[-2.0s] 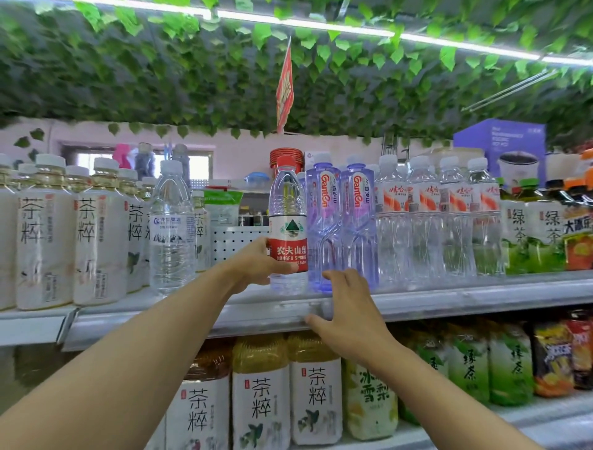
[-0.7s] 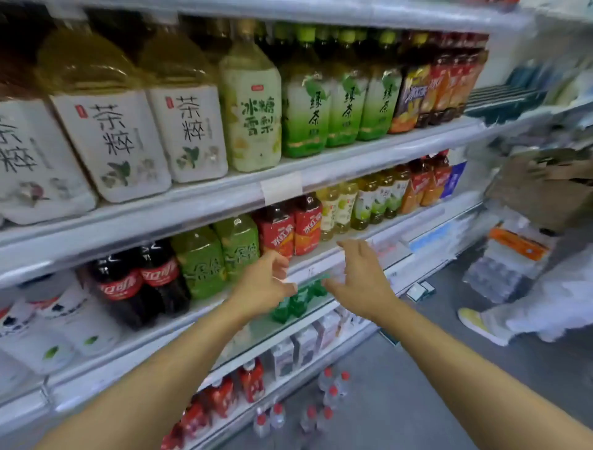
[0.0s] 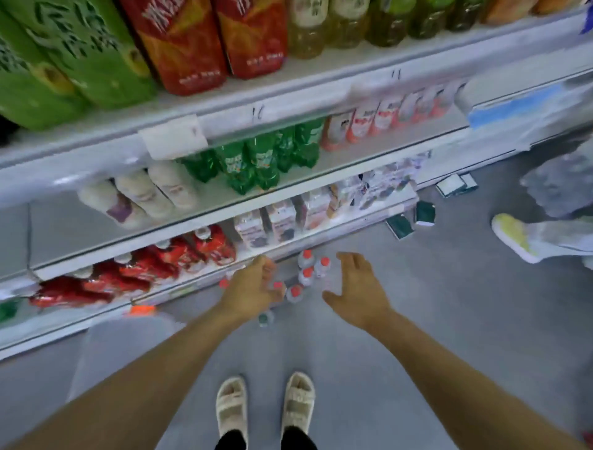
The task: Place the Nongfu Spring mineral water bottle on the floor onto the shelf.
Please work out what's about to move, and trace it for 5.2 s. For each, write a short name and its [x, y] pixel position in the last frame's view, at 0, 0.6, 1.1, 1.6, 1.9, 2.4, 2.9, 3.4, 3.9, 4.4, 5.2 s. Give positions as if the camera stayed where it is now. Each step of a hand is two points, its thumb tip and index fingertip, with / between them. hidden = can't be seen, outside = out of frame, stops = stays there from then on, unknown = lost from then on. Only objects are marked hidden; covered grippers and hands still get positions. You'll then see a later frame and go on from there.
red-capped Nongfu Spring water bottle: [295, 294] [295, 294] [294, 292] [297, 295] [304, 287] [300, 240] [250, 145] hidden hidden hidden hidden
left hand: [287, 292]/[276, 273] [277, 301]/[273, 283] [276, 300]/[269, 284] [273, 297]/[266, 280] [275, 294]/[271, 271] [280, 261]/[273, 230] [277, 198]/[237, 111] unknown
right hand: [325, 291]/[337, 256] [294, 306]/[302, 285] [286, 300]/[295, 286] [292, 296]/[299, 285] [303, 280]/[311, 267] [302, 215]/[302, 197] outside unknown

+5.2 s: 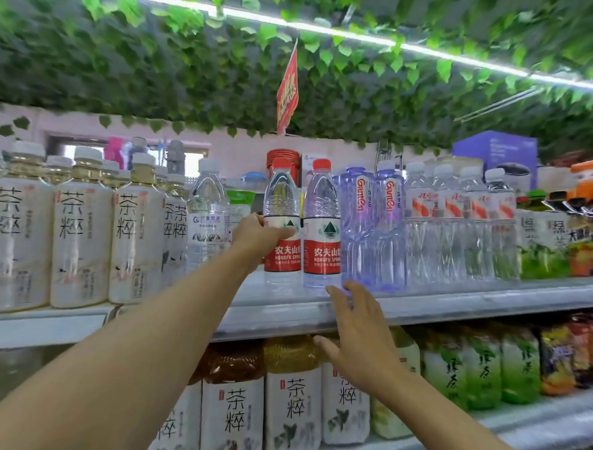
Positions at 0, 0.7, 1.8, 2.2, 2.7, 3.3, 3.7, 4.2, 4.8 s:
red-capped Nongfu Spring water bottle: [283, 227] [286, 229] [299, 225] [298, 225] [298, 232] stops
left hand: [294, 226]/[275, 224] [290, 281]/[286, 256] [305, 275]/[304, 254] [305, 276]/[301, 252] [290, 267]/[280, 243] outside outside outside outside
right hand: [310, 327]/[327, 277] [305, 334]/[324, 289] [303, 331]/[324, 293] [304, 331]/[323, 291] [312, 344]/[330, 284] outside/[411, 446] outside outside outside

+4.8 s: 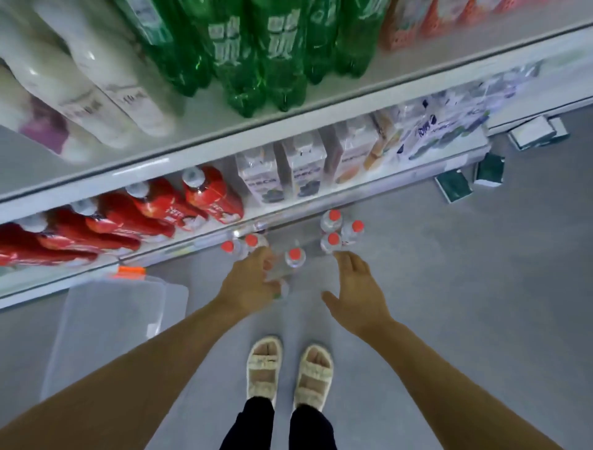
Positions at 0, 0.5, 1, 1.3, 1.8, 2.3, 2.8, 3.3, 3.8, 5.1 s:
red-capped Nongfu Spring water bottle: [295, 257] [295, 257] [297, 253] [306, 246] [359, 166] hidden hidden hidden hidden hidden
left hand: [283, 283]/[276, 260] [278, 270]/[272, 257] [275, 268]/[271, 254] [273, 264]/[273, 249] [327, 203]/[311, 161] unknown
right hand: [323, 289]/[335, 250] [292, 269]/[304, 244] [292, 257]/[301, 242] [306, 236]/[313, 226] [370, 96]/[383, 93] unknown

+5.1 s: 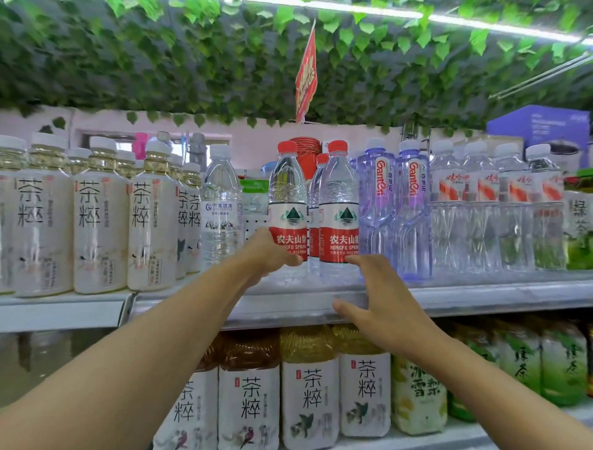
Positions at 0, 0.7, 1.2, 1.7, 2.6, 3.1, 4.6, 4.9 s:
red-capped Nongfu Spring water bottle: [288, 213] [299, 213] [302, 213] stops
clear water bottle with white cap and white label: [221, 212] [221, 212] [221, 212] [221, 212] [221, 212] [221, 212] [202, 216] [203, 217]
left hand: [305, 264]/[292, 243] [308, 257]/[302, 244] [305, 262]/[310, 248] [308, 261]/[315, 247] [306, 249]/[293, 230] [193, 255]/[189, 231] [164, 261]/[157, 236] [163, 271]/[158, 244]
right hand: [328, 296]/[339, 249] [330, 296]/[342, 247] [329, 293]/[344, 245] [331, 292]/[344, 245] [325, 290]/[340, 249] [225, 266]/[254, 225] [185, 263]/[212, 232] [184, 264]/[214, 232]

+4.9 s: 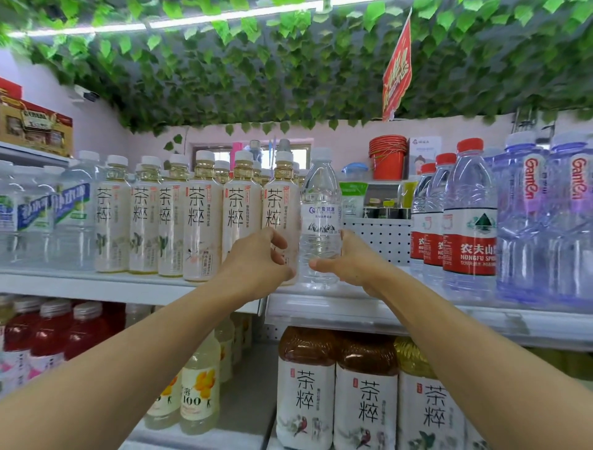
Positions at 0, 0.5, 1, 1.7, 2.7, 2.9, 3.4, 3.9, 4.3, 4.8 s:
left hand: [296, 268]/[290, 244] [309, 278]/[299, 250] outside/[439, 444] outside outside outside outside outside outside outside
right hand: [308, 263]/[329, 234] [320, 259]/[348, 229] outside/[483, 402] outside unknown

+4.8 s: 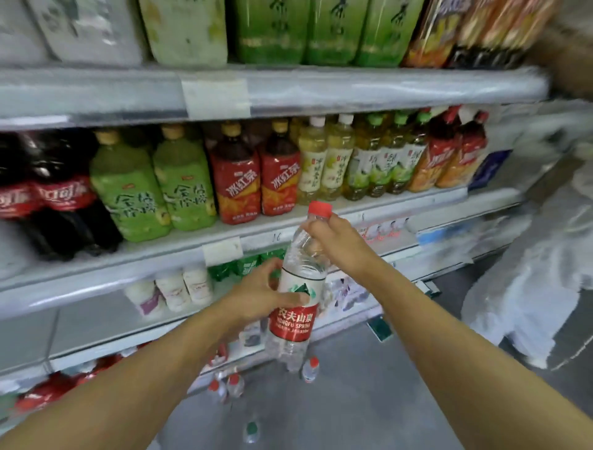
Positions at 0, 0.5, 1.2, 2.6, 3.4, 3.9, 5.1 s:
red-capped Nongfu Spring water bottle: [299, 288] [169, 117] hidden hidden outside outside hidden
left hand: [310, 299]/[299, 265] [202, 148]/[178, 101] unknown
right hand: [304, 220]/[301, 227] outside unknown

